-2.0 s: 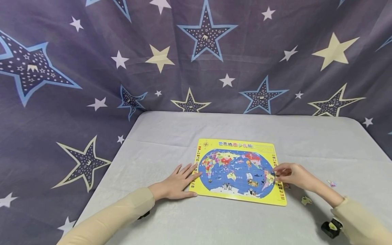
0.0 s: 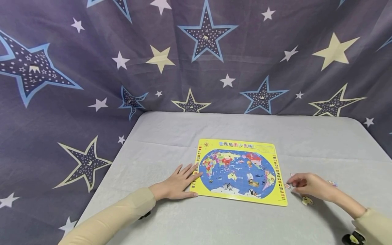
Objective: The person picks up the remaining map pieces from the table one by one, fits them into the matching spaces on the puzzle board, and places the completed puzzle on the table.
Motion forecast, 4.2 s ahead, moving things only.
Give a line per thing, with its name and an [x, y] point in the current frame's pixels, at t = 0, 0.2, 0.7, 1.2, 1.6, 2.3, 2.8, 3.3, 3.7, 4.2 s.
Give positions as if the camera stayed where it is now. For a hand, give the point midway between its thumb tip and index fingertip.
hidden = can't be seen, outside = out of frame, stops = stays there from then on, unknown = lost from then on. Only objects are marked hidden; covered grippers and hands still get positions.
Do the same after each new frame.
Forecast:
small pale pink map piece: [288, 186] [288, 186] [288, 185] [287, 184] [283, 180] [275, 172] [269, 171] stops
right hand: [284, 187] [282, 187] [281, 186] [283, 184] [278, 178] [270, 172] [264, 170] stops

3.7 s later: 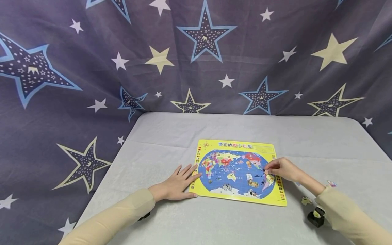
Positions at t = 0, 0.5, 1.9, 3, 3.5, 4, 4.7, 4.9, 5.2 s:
right hand: [261, 170] [261, 171] [262, 171] [269, 169] [276, 170] [282, 172] [287, 176] stops

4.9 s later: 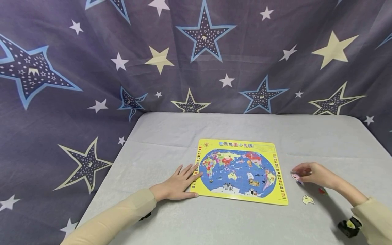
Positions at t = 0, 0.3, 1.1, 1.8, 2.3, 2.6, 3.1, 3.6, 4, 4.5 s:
larger pink map piece: [296, 178] [296, 177] [296, 177] [293, 176] [291, 174] [288, 171] [281, 167] [276, 164] [271, 163] [264, 161]
right hand: [289, 176] [289, 176] [290, 179] [288, 176] [287, 173] [284, 170] [279, 166] [273, 163] [269, 162] [263, 159]

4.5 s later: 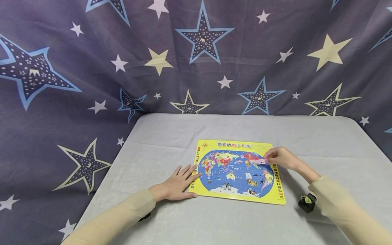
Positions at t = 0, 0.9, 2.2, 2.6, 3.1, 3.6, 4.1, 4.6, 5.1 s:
right hand: [261, 159] [254, 158] [251, 160] [251, 161] stops

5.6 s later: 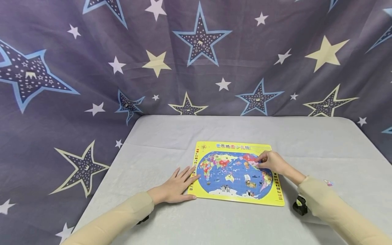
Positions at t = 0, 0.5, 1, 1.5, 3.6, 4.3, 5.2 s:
right hand: [251, 164] [251, 163] [251, 162] [258, 162] [323, 179] [327, 183] [321, 184]

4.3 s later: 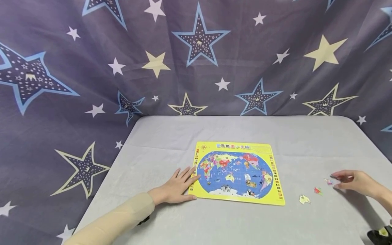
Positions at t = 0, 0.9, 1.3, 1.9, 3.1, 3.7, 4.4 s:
small multicolored map piece: [328, 182] [330, 182] [329, 181] hidden [296, 170] [282, 166] [270, 164]

